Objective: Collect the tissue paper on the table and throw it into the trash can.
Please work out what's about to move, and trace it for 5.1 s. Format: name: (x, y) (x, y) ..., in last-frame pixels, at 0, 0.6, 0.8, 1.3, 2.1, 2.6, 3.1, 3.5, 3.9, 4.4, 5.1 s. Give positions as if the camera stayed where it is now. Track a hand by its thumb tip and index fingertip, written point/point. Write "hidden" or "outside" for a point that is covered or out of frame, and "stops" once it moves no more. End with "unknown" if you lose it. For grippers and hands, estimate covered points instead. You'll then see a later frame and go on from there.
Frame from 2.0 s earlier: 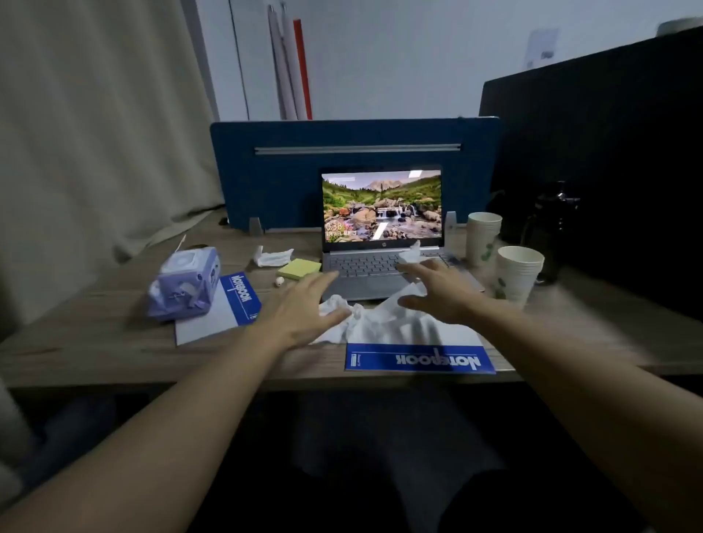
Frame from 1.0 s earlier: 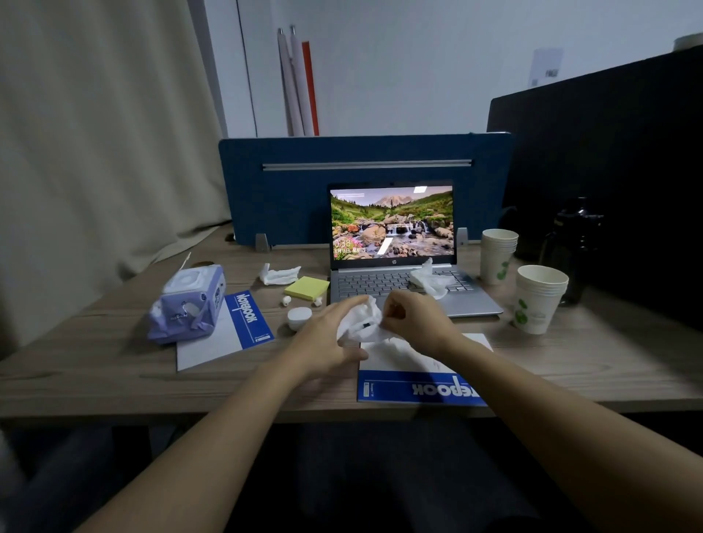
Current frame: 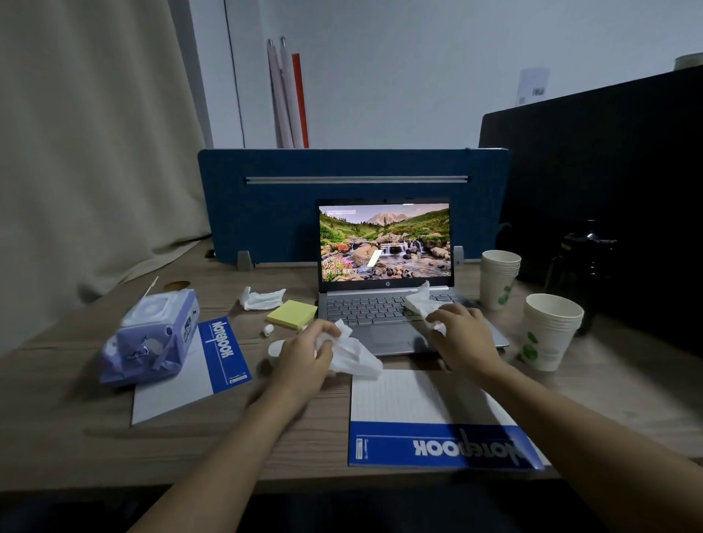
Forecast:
large crumpled white tissue: (350, 354) (344, 330) (347, 331) (332, 330) (250, 317) (241, 325) (248, 327) (250, 329) (255, 324) (250, 319) (258, 319)
small crumpled white tissue: (423, 303) (418, 303) (384, 313) (355, 314) hidden hidden hidden hidden hidden hidden hidden
small crumpled white tissue: (261, 299) (261, 299) (261, 299) (261, 299) (261, 299) (261, 299) (257, 300) (264, 283) (273, 312) hidden hidden
left hand: (329, 339)/(340, 337) (336, 330)/(333, 315) (336, 330)/(332, 316) (324, 323)/(317, 314) (242, 327)/(236, 312) (233, 329)/(221, 317) (238, 333)/(229, 330) (238, 333)/(230, 334) (232, 316)/(236, 326) (258, 330)/(243, 319) (263, 330)/(241, 306)
right hand: (430, 328)/(428, 320) (430, 315)/(429, 306) (400, 318)/(398, 313) (373, 319)/(376, 318) (307, 331)/(307, 326) (293, 297)/(287, 293) (276, 300)/(272, 292) (286, 285)/(281, 284) (300, 313)/(296, 311) (280, 323)/(285, 312) (273, 315)/(284, 286)

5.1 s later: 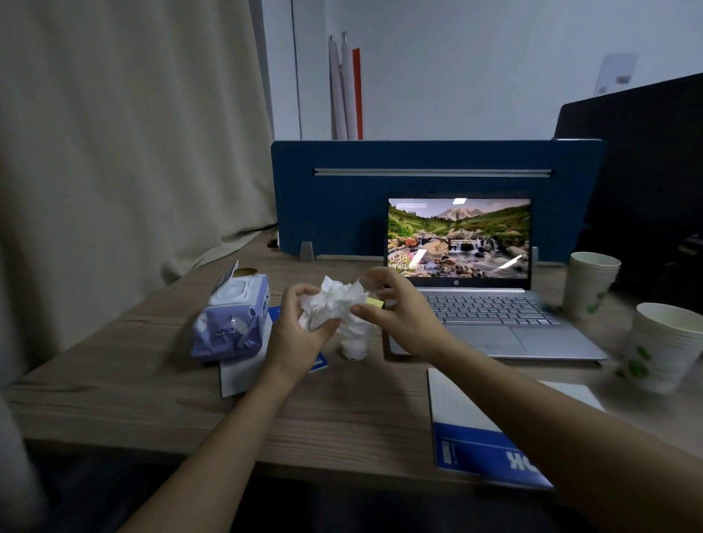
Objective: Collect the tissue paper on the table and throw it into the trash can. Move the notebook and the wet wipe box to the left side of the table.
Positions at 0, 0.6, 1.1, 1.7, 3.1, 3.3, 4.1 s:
large crumpled white tissue: (338, 308) (522, 364) outside outside outside outside hidden
left hand: (340, 319)/(320, 294) (516, 376)/(498, 329) outside outside outside outside (622, 473)/(624, 442)
right hand: (354, 305)/(363, 276) (526, 342)/(513, 311) outside outside outside outside (687, 474)/(686, 470)

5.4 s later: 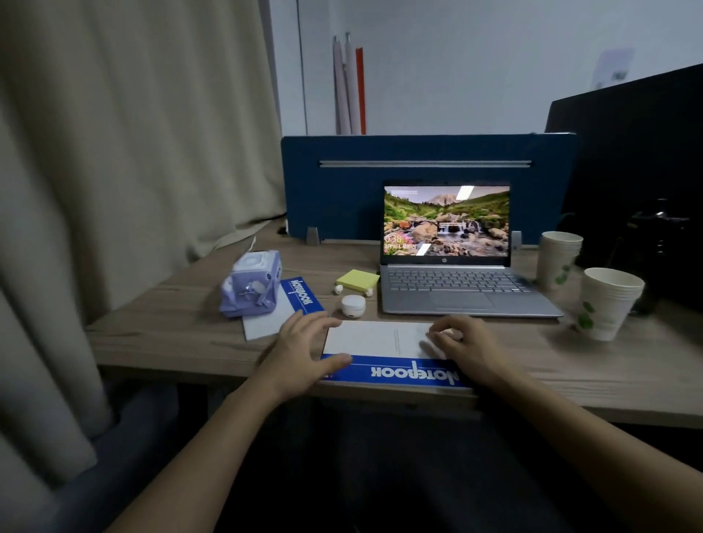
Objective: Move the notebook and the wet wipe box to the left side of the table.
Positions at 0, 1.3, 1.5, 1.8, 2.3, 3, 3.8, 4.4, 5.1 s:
purple wet wipe pack: (253, 284) (259, 275) (260, 275) (233, 279) (186, 289) (194, 291) stops
blue and white notebook: (393, 353) (393, 353) (393, 353) (393, 353) (393, 353) (394, 354) (367, 356) (352, 354) (290, 286)
left hand: (349, 356)/(340, 319) (290, 281)/(267, 265) (278, 284)/(259, 257) (240, 284)/(226, 256) (259, 297)/(248, 267) (362, 404)/(364, 341) (298, 341)/(320, 319) (339, 312)/(337, 299) (252, 288)/(259, 292)
right hand: (428, 334)/(427, 335) (360, 283)/(360, 279) (363, 285)/(363, 282) (361, 286)/(361, 282) (363, 292)/(364, 285) (417, 338)/(420, 323) (402, 340)/(403, 335) (368, 302)/(366, 302) (337, 289)/(338, 274)

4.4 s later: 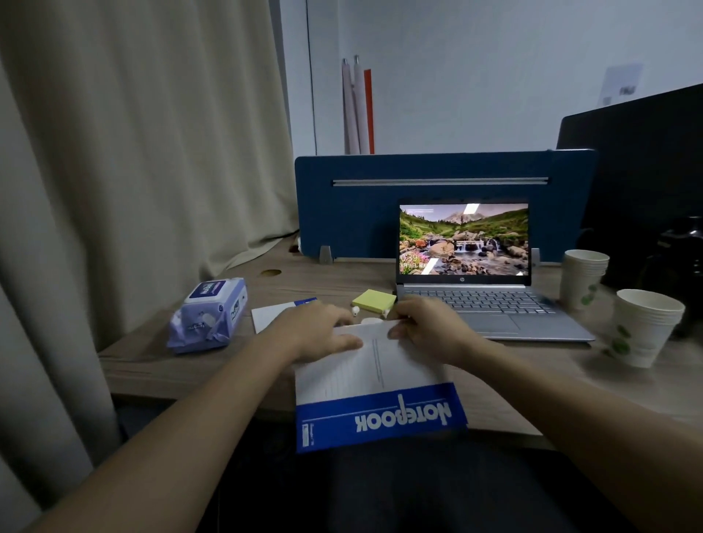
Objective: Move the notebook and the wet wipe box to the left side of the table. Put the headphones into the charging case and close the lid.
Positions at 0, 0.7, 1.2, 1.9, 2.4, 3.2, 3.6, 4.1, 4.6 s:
blue and white notebook: (376, 382) (310, 311) (291, 323) (299, 322) (305, 306) (328, 281) stops
white earbud charging case: (371, 321) (371, 321) (371, 321) (371, 321) (371, 321) (371, 321) (382, 322) (385, 305) (377, 302)
left hand: (360, 337)/(357, 323) (269, 311)/(276, 316) (269, 328)/(255, 306) (283, 348)/(274, 329) (277, 326)/(283, 320) (306, 295)/(311, 282) (358, 310)/(365, 296) (372, 323)/(371, 291) (378, 317)/(373, 297)
right hand: (390, 327)/(388, 327) (357, 312)/(357, 296) (311, 348)/(315, 333) (343, 340)/(337, 334) (371, 329)/(368, 316) (399, 295)/(396, 295) (379, 316)/(381, 313) (381, 306)/(384, 298) (379, 306)/(377, 299)

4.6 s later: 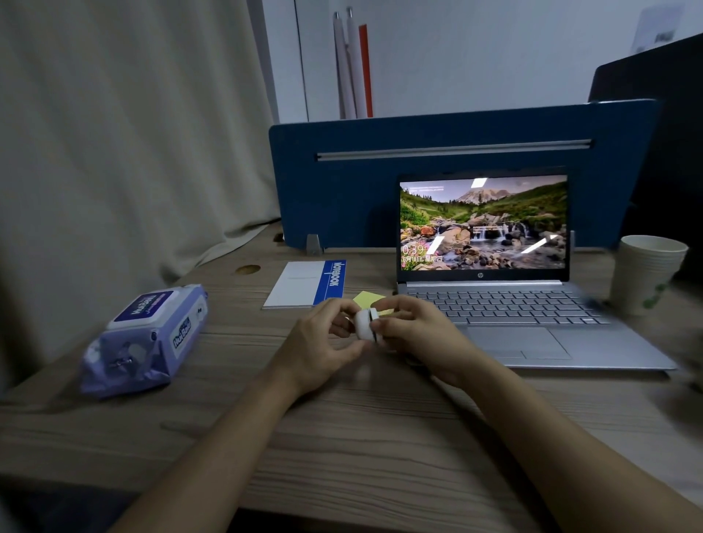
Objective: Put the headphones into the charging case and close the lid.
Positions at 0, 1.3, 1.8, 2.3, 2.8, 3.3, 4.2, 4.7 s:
white earbud charging case: (367, 324) (330, 325) (333, 329) (344, 341) (346, 342) (329, 331) (329, 332) (332, 339)
white earbud: (343, 323) (343, 323) (343, 323) (343, 323) (343, 323) (343, 323) (344, 309) (324, 330)
white earbud: hidden (383, 323) (367, 329) (349, 336) (350, 334) hidden hidden hidden
left hand: (370, 341)/(363, 312) (309, 306)/(315, 315) (314, 306)/(319, 314) (328, 315)/(333, 321) (329, 316)/(333, 321) (311, 306)/(315, 314) (309, 308)/(312, 316) (316, 309)/(320, 315)
right hand: (372, 325)/(369, 312) (379, 321)/(379, 304) (379, 322)/(383, 315) (357, 336)/(346, 332) (368, 327)/(349, 323) (373, 319)/(360, 313) (339, 314)/(336, 308) (326, 328)/(328, 324)

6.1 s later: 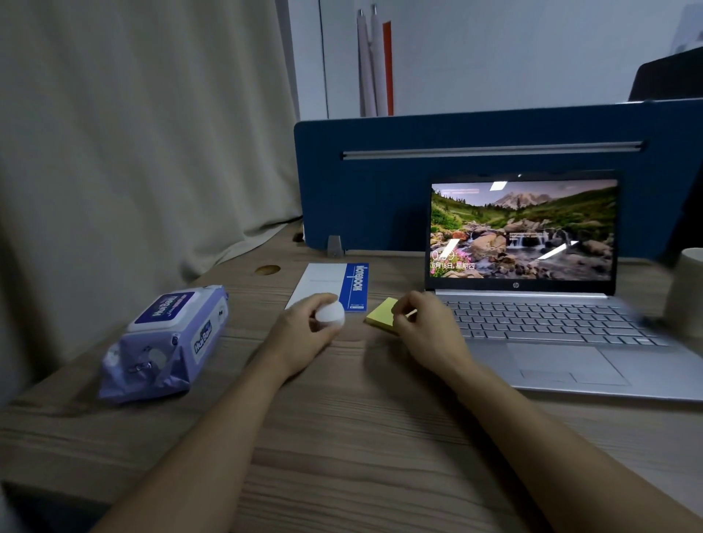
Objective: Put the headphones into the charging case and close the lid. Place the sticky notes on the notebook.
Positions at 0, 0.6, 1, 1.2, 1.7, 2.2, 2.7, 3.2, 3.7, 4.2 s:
blue and white notebook: (331, 286) (331, 286) (331, 286) (331, 286) (331, 286) (331, 286) (345, 286) (370, 284) (375, 275) (381, 276)
white earbud charging case: (330, 313) (334, 291) stops
yellow sticky note pad: (384, 314) (384, 314) (372, 304) (367, 286) (339, 253) (328, 260) (355, 258) stops
left hand: (340, 322)/(338, 294) (338, 298)/(331, 274) (320, 294)/(317, 272) (306, 294)/(313, 273) (305, 293)/(315, 273) (308, 295)/(317, 274) (317, 303)/(326, 275) (343, 305)/(345, 291) (343, 291)/(344, 289) (392, 319)/(387, 297)
right hand: (396, 313)/(392, 310) (392, 329)/(403, 306) (388, 327)/(404, 299) (393, 311)/(405, 285) (358, 282)/(366, 262) (354, 294)/(366, 265) (373, 316)/(376, 297) (394, 304)/(405, 299) (413, 292)/(412, 293) (471, 313)/(478, 307)

